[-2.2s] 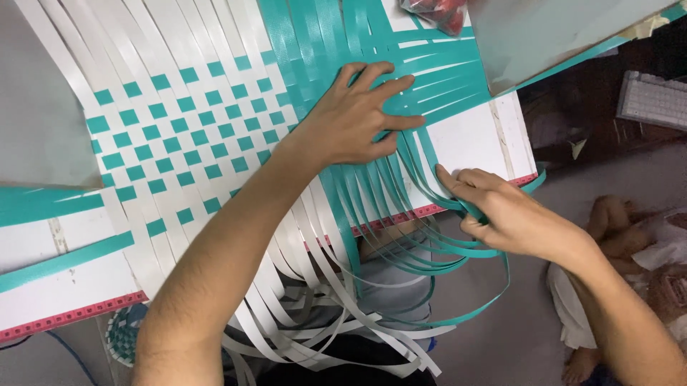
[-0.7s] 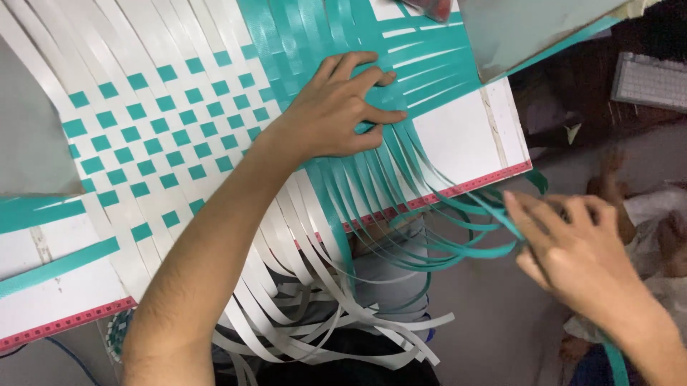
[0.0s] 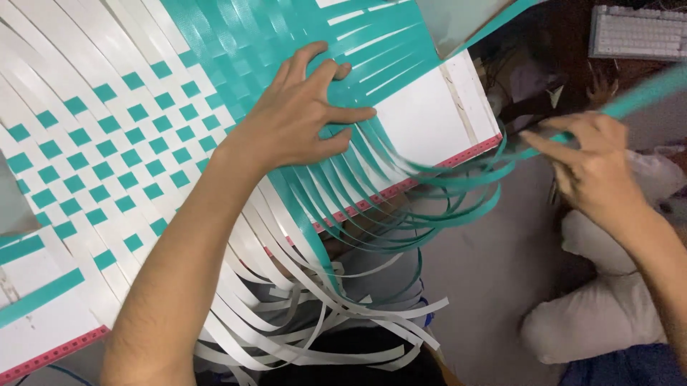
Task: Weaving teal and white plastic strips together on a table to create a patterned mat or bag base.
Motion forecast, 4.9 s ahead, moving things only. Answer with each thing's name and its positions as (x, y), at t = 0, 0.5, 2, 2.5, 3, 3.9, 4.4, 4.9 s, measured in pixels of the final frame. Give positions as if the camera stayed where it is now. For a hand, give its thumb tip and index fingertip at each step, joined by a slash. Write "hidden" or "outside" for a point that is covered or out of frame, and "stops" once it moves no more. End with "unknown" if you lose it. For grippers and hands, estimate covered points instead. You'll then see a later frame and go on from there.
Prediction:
long teal plastic strip: (606, 114) (499, 76) hidden hidden hidden hidden hidden hidden
tightly coiled teal strip: hidden hidden (381, 162) (375, 171) (425, 184) (456, 250) stops
loosely curled teal strip: hidden hidden (416, 161) (416, 161) (416, 161) (416, 161) (408, 163) (471, 167)
right hand: (554, 140)/(524, 137) (485, 242)/(463, 199) (381, 185)/(378, 189) (371, 193)/(368, 195) (431, 197)/(427, 202) (374, 181)/(373, 177) (350, 180)/(358, 176) (494, 180)/(486, 173)

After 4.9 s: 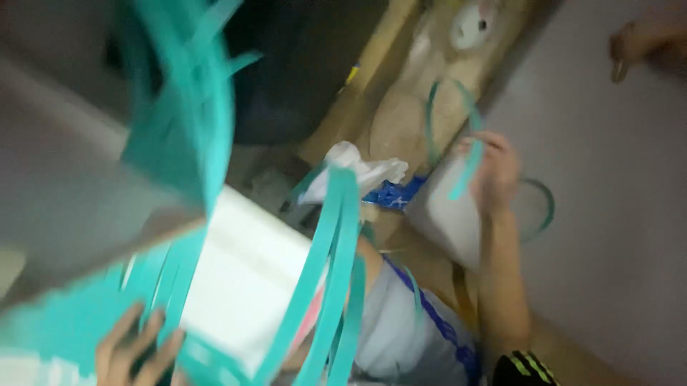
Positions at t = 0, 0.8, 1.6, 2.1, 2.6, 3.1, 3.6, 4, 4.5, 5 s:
loosely curled teal strip: (464, 127) (363, 241) (396, 222) (378, 204) (406, 239) (420, 229) (387, 234) stops
left hand: (178, 373)/(183, 329) (203, 366)/(194, 339) (205, 359)/(201, 332) (207, 360)/(200, 335) (211, 361)/(176, 324) (208, 363)/(172, 336) (212, 359)/(182, 323) (206, 366)/(175, 333) stops
right hand: (489, 148)/(480, 137) (215, 383)/(225, 350) (211, 346)/(260, 290) (228, 349)/(278, 297) (199, 339)/(188, 282) (213, 312)/(206, 268) (237, 315)/(241, 289) (231, 315)/(227, 303) (234, 303)/(230, 299) (226, 296)/(229, 298)

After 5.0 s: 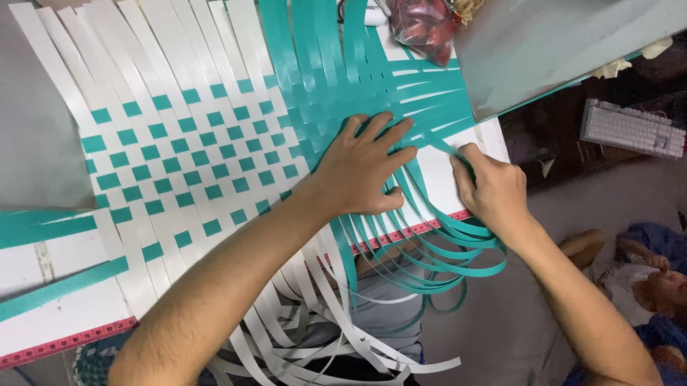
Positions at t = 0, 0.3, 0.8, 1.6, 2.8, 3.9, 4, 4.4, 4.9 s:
loosely curled teal strip: (496, 212) (497, 214) (495, 214) (483, 227) (482, 207) (509, 199) (510, 199) (499, 206) (489, 203)
left hand: (392, 191)/(415, 153) (393, 190)/(415, 153) (394, 191)/(415, 153) (393, 188)/(416, 150) (394, 190)/(419, 150) (393, 183)/(414, 156) (392, 183)/(414, 156) (393, 180)/(417, 142) (398, 179)/(414, 138)
right hand: (458, 160)/(461, 162) (460, 167)/(464, 170) (443, 162)/(456, 161) (452, 177)/(458, 180) (442, 166)/(446, 158) (457, 131)/(465, 140) (458, 130)/(467, 136) (442, 145)/(455, 138) (445, 175)/(455, 145)

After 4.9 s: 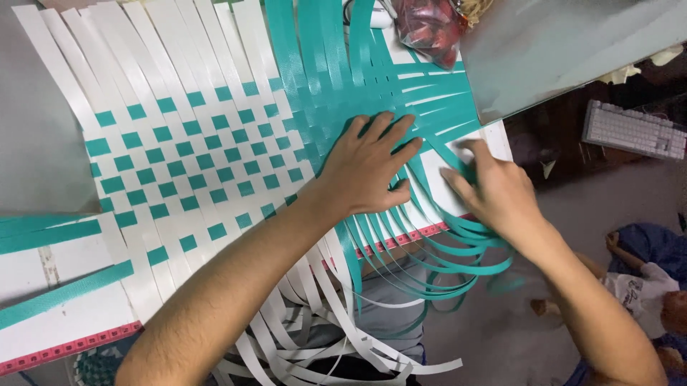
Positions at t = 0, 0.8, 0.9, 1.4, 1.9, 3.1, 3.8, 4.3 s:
loosely curled teal strip: (494, 206) (483, 217) (483, 220) (474, 212) (478, 209) (537, 112) (552, 142) (553, 156)
left hand: (403, 181)/(419, 140) (405, 178)/(420, 141) (405, 176)/(421, 141) (404, 175)/(422, 140) (402, 175)/(421, 141) (426, 111)/(428, 108) (390, 114)/(404, 110) (392, 115)/(411, 125)
right hand: (449, 178)/(460, 147) (420, 117)/(416, 103) (420, 114)/(415, 104) (418, 110)/(412, 104) (416, 116)/(420, 104) (470, 64)/(521, 15) (463, 101)/(438, 96) (463, 120)/(450, 121)

